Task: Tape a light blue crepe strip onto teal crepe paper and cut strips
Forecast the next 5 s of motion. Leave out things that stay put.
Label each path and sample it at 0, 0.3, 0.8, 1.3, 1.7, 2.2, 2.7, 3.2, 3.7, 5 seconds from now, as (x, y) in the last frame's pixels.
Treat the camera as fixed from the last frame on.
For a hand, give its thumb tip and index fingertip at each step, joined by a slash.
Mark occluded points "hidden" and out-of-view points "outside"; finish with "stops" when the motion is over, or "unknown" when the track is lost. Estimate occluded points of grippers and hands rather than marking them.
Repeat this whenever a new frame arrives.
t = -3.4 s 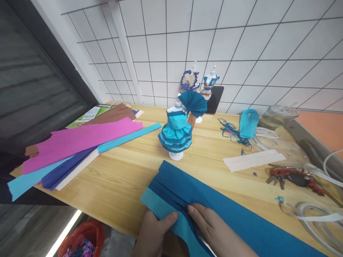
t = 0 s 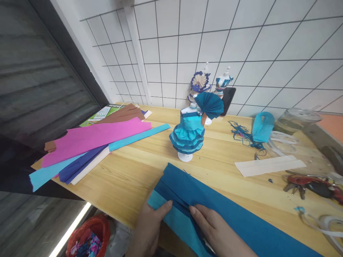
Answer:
teal crepe paper sheet: (240, 220) (240, 220) (240, 220) (240, 220) (240, 220) (240, 220) (240, 220) (240, 220) (233, 221) (238, 212)
light blue crepe strip: (185, 230) (185, 229) (185, 230) (185, 230) (184, 231) (182, 234) (182, 235) (181, 236) (176, 236) (193, 221)
yellow thread snips: (197, 223) (196, 223) (197, 224) (199, 228) (197, 226) (190, 215) (190, 216) (192, 221) (194, 229) (253, 195)
left hand: (172, 198)/(164, 180) (172, 198)/(164, 180) (173, 198)/(168, 182) (171, 198)/(163, 179) (171, 199)/(165, 182) (172, 203)/(170, 186) (173, 207)/(170, 187) (173, 207)/(169, 186) (160, 196)/(162, 186) (185, 190)/(186, 183)
right hand: (189, 206)/(190, 223) (188, 205)/(194, 226) (189, 207)/(194, 226) (191, 210)/(189, 218) (189, 208)/(190, 224) (188, 218)/(189, 232) (187, 219)/(190, 234) (192, 213)/(192, 237) (192, 214)/(204, 248) (247, 200)/(248, 197)

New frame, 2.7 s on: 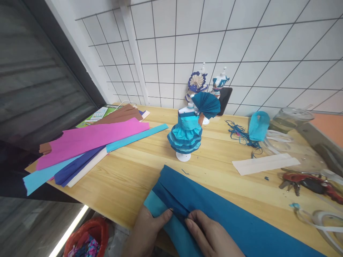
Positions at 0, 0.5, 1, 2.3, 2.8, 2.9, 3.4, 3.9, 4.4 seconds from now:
teal crepe paper sheet: (238, 221) (238, 221) (232, 220) (236, 210) (253, 219) stops
light blue crepe strip: (181, 236) (180, 236) (175, 237) (192, 221) (201, 215) (201, 214) (201, 219) (195, 218) (197, 221)
yellow thread snips: (189, 216) (191, 220) (193, 229) (250, 193) (229, 215) (218, 209) (216, 214) (210, 214) (203, 205)
left hand: (172, 207)/(169, 187) (172, 207)/(168, 186) (159, 196)/(161, 187) (184, 190)/(184, 183) (196, 187)/(196, 187) (196, 189)/(196, 185) (198, 196)/(198, 187) (191, 193)/(191, 179) (191, 195)/(188, 181)
right hand: (186, 219)/(189, 234) (191, 212)/(191, 237) (191, 214)/(203, 247) (244, 198)/(245, 195) (218, 207)/(217, 219) (220, 211)/(216, 221) (218, 206)/(214, 225) (203, 195)/(209, 220) (201, 195)/(201, 217)

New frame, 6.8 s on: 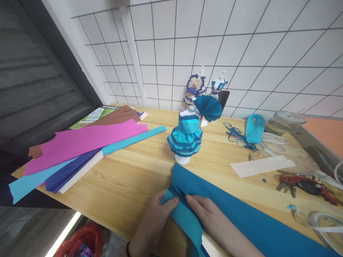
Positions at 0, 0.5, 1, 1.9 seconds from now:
yellow thread snips: (184, 196) (182, 195) (182, 196) (176, 193)
left hand: (180, 197)/(182, 197) (179, 197)/(182, 200) (174, 195)/(174, 200) (172, 192)/(170, 200)
right hand: (184, 193)/(187, 214) (183, 193)/(188, 212) (183, 194)/(194, 213) (176, 191)/(184, 209)

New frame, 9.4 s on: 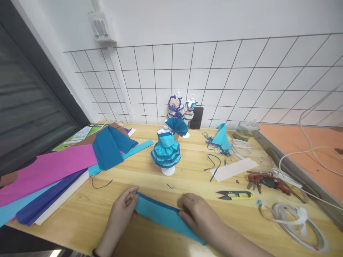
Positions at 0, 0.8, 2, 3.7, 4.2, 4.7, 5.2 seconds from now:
light blue crepe strip: (174, 220) (180, 220) (175, 226) (191, 233) (197, 236) (204, 238) (208, 216)
left hand: (142, 194)/(139, 189) (139, 195)/(134, 192) (160, 215)/(165, 218) (168, 224)/(175, 218) (170, 224)/(175, 215) (184, 239)/(189, 231) (172, 220)/(178, 226)
right hand: (184, 210)/(183, 214) (193, 201)/(185, 188) (184, 224)/(174, 216) (198, 190)/(187, 186) unknown

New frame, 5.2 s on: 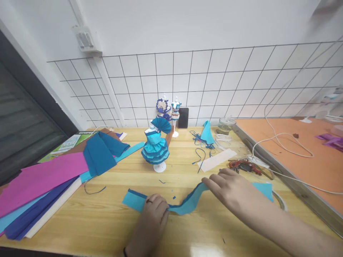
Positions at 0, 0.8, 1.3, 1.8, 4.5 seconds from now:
light blue crepe strip: (193, 199) (184, 183) (183, 176) (180, 169) (304, 243)
left hand: (164, 210)/(170, 213) (165, 202)/(165, 208) (164, 196)/(163, 206) (165, 186)/(161, 197) (178, 216)/(177, 200)
right hand: (214, 184)/(208, 190) (206, 160)/(204, 167) (203, 155)/(201, 160) (205, 148)/(205, 152) unknown

